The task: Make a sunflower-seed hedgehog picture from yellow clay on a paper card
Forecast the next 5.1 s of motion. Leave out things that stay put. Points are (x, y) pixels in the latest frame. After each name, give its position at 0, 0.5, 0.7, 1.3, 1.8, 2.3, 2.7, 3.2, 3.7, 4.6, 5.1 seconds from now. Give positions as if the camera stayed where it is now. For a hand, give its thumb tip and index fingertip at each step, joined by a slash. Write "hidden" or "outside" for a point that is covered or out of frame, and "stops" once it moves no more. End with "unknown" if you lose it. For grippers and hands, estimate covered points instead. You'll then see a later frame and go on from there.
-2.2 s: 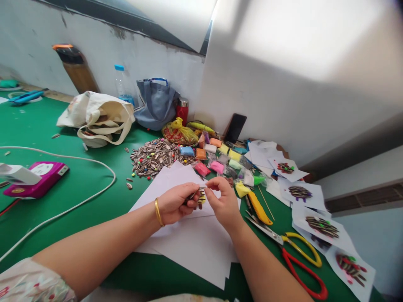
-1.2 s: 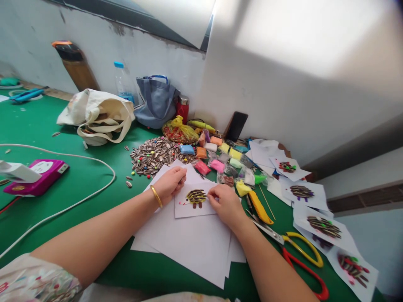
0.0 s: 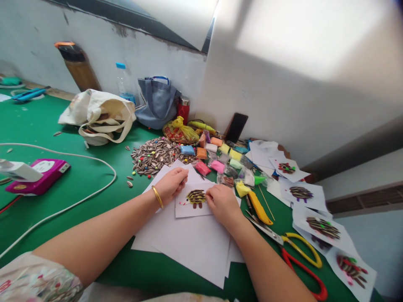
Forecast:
handful of sunflower seeds: hidden (183, 178) (182, 179) (186, 182) (191, 191) hidden hidden hidden hidden hidden hidden
sunflower seed: hidden hidden hidden hidden hidden hidden hidden hidden (201, 193) (206, 200) (205, 201)
left hand: (190, 171)/(186, 177) (190, 171)/(188, 176) (189, 171)/(190, 174) (188, 177)/(191, 175) (186, 170)/(199, 177) (171, 157)/(171, 159) (164, 161)/(164, 160) (166, 158)/(165, 158) (204, 203)/(203, 208) (189, 188)/(191, 189) (188, 188)/(191, 190)
right hand: (208, 195)/(207, 198) (206, 196)/(206, 199) (208, 193)/(206, 196) (211, 189)/(207, 188) (195, 202)/(189, 196) (212, 190)/(207, 183) (211, 190)/(206, 185) (211, 190)/(206, 184) (205, 200)/(201, 198) (209, 199)/(209, 203) (206, 200)/(207, 203)

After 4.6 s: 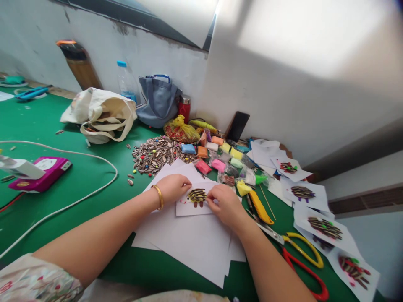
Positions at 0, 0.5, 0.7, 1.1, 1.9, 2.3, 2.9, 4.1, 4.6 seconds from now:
left hand: (189, 186)/(192, 188) (189, 186)/(191, 188) (189, 186)/(192, 189) (189, 186)/(192, 188) (190, 191)/(189, 193) (190, 192)/(189, 194) (190, 192)/(188, 193) (170, 160)/(177, 154) (168, 156)/(168, 158)
right hand: (209, 198)/(209, 202) (207, 198)/(208, 202) (206, 197)/(207, 200) (206, 198)/(207, 200) (211, 194)/(204, 188) (210, 194)/(207, 192) (208, 195)/(208, 197) (215, 191)/(211, 190) (215, 191)/(210, 192)

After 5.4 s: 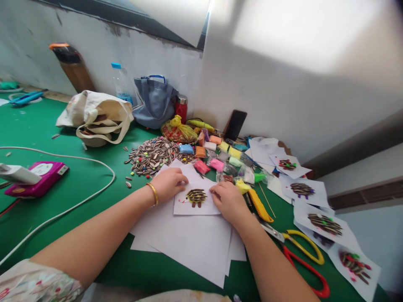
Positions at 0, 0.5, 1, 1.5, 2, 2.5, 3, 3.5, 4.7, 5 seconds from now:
yellow clay packet: (242, 186) (242, 186) (242, 186) (242, 186) (242, 186) (242, 186) (242, 186) (242, 186) (243, 180) (243, 176)
left hand: (184, 188)/(188, 185) (183, 186)/(191, 188) (182, 189)/(191, 192) (181, 187)/(190, 189) (184, 187)/(195, 187) (188, 185)/(194, 185) (188, 179)/(190, 183) (189, 180)/(194, 180) (189, 176)/(193, 175) (190, 169)/(188, 173)
right hand: (213, 193)/(210, 192) (215, 191)/(208, 188) (212, 194)/(204, 189) (210, 194)/(209, 195) (208, 195)/(207, 197) (211, 191)/(209, 194) (212, 190)/(210, 192) (212, 191)/(209, 191) (243, 183)/(245, 169) (244, 181)/(244, 162)

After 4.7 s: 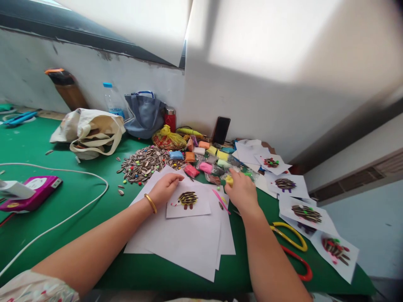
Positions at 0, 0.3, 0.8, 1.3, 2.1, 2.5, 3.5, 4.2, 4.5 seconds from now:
left hand: (178, 180)/(183, 179) (178, 173)/(177, 177) (179, 164)/(171, 176) (179, 172)/(171, 183) (193, 193)/(194, 190) (183, 181)/(188, 181) (185, 183)/(190, 181) (194, 201)/(203, 184) (216, 237)/(232, 228)
right hand: (230, 183)/(230, 170) (229, 180)/(228, 164) (229, 182)/(229, 175) (219, 186)/(221, 188) (198, 194)/(197, 193) (199, 192)/(197, 188) (205, 188)/(202, 185) (192, 201)/(186, 193) (200, 205)/(194, 201)

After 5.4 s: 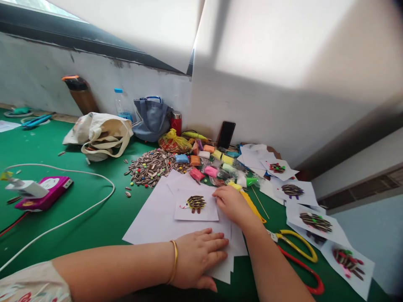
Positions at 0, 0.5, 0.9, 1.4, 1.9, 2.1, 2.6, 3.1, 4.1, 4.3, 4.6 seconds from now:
small yellow clay ball: hidden hidden hidden (213, 190) (192, 189) (194, 186) hidden hidden hidden (202, 198) (200, 198)
left hand: (220, 294)/(231, 256) (203, 195)/(198, 200) (189, 188)/(193, 190) (197, 194)/(197, 187) (195, 192)/(195, 189) (194, 188)/(194, 187) (202, 199)/(200, 207) (201, 200)/(198, 206) (201, 198)/(200, 206) (202, 197)/(200, 205) (201, 194)/(200, 204)
right hand: (219, 197)/(212, 197) (234, 200)/(234, 204) (235, 200)/(234, 203) (214, 192)/(213, 192) (197, 190)/(193, 191) (199, 190)/(196, 186) (200, 202)/(196, 200) (200, 203)/(197, 202) (201, 201)/(198, 199) stops

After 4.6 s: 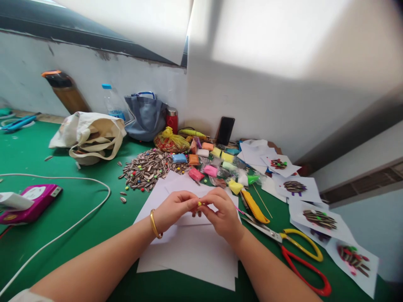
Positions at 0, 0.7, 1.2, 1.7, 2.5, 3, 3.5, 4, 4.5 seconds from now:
small yellow clay ball: (200, 204) (200, 204) (204, 199) (207, 194) (193, 200) stops
left hand: (201, 200)/(200, 210) (202, 202)/(199, 211) (202, 203)/(198, 209) (193, 190)/(194, 196) (187, 204)/(186, 204) (187, 204)/(186, 206) (187, 204)/(186, 204) (189, 198)/(186, 199) (188, 189)/(188, 186)
right hand: (201, 206)/(198, 204) (200, 206)/(195, 203) (200, 207)/(195, 204) (209, 197)/(206, 194) (196, 199)/(193, 201) (195, 200)/(192, 202) (198, 197)/(193, 196) (209, 172)/(209, 167) (207, 174)/(206, 166)

